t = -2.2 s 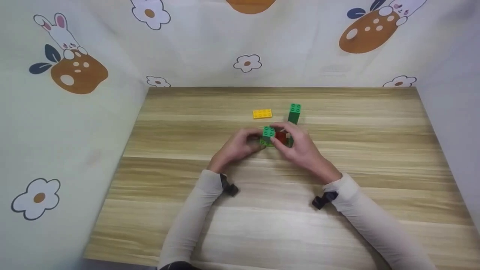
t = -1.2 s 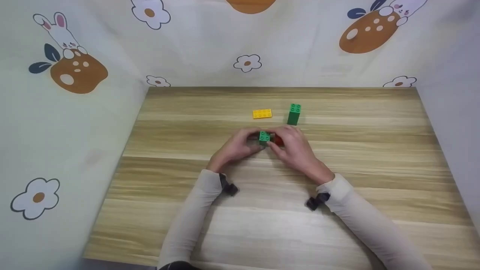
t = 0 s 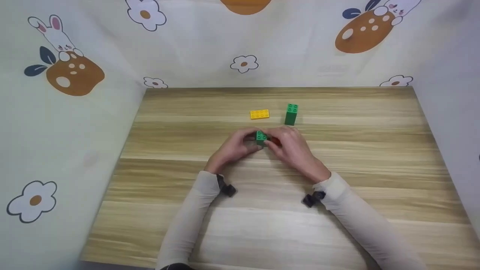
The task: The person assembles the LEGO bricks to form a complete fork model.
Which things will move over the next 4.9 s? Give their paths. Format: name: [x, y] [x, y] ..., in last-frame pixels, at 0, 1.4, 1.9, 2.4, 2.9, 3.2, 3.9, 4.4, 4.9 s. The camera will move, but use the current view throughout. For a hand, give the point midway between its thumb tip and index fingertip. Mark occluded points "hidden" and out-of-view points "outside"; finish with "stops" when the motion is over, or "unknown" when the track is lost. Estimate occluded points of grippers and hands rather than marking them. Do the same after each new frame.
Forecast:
left hand: [261, 143] [262, 143] [261, 141] [258, 143] [259, 144] [260, 144] [254, 138] [250, 118] [251, 117]
right hand: [261, 139] [260, 140] [260, 139] [260, 139] [265, 137] [280, 139] [287, 144] stops

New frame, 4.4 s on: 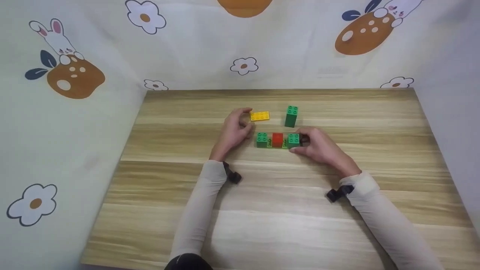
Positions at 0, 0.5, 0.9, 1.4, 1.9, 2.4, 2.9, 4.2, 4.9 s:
yellow LEGO plate: [259, 116] [260, 117] [260, 118] [261, 123] [265, 128] [270, 137] [275, 146] stops
left hand: [250, 120] [251, 119] [251, 121] [251, 125] [253, 132] [259, 140] [264, 143] [255, 142] [254, 142]

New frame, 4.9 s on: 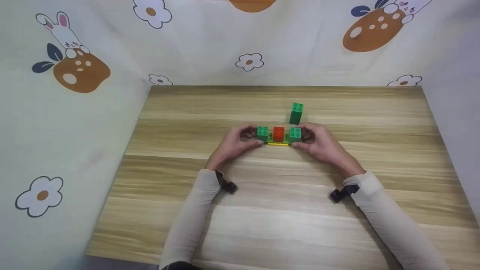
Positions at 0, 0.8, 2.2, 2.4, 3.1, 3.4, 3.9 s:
left hand: [258, 139] [258, 139] [258, 143] [258, 142] [258, 142] [257, 137] [261, 121]

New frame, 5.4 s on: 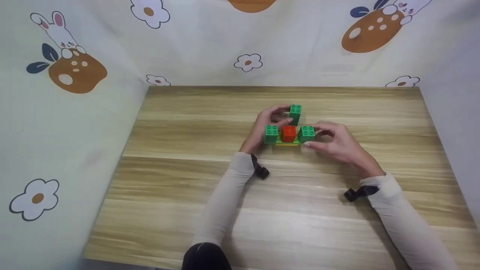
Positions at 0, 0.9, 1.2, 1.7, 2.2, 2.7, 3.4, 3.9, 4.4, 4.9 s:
green square LEGO brick: [271, 133] [273, 125] [272, 121] [269, 118] stops
lime LEGO plate with red and green bricks: [289, 136] [292, 129] [291, 124] [288, 121] stops
yellow LEGO plate: [287, 145] [289, 138] [289, 133] [286, 130] stops
tall green LEGO brick stack: [295, 115] [281, 127] [281, 136] stops
left hand: [289, 115] [271, 130] [274, 133] [269, 129] [259, 124] stops
right hand: [302, 141] [305, 135] [304, 130] [301, 127] stops

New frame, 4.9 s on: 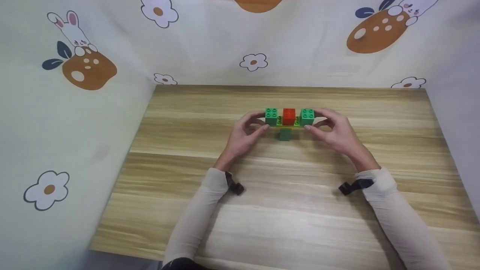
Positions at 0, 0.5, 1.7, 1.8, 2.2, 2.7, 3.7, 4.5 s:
green square LEGO brick: [271, 116] [270, 115] [271, 118] [271, 117] [270, 117] [273, 113] [280, 111] [279, 115]
tall green LEGO brick stack: [285, 133] [285, 133] [285, 133] [285, 133] [285, 134] [288, 135] [295, 137] [294, 140]
left hand: [264, 122] [263, 121] [263, 124] [263, 124] [264, 123] [265, 119] [273, 114] [273, 119]
right hand: [304, 123] [303, 125] [303, 123] [303, 123] [303, 123] [307, 117] [312, 115] [311, 121]

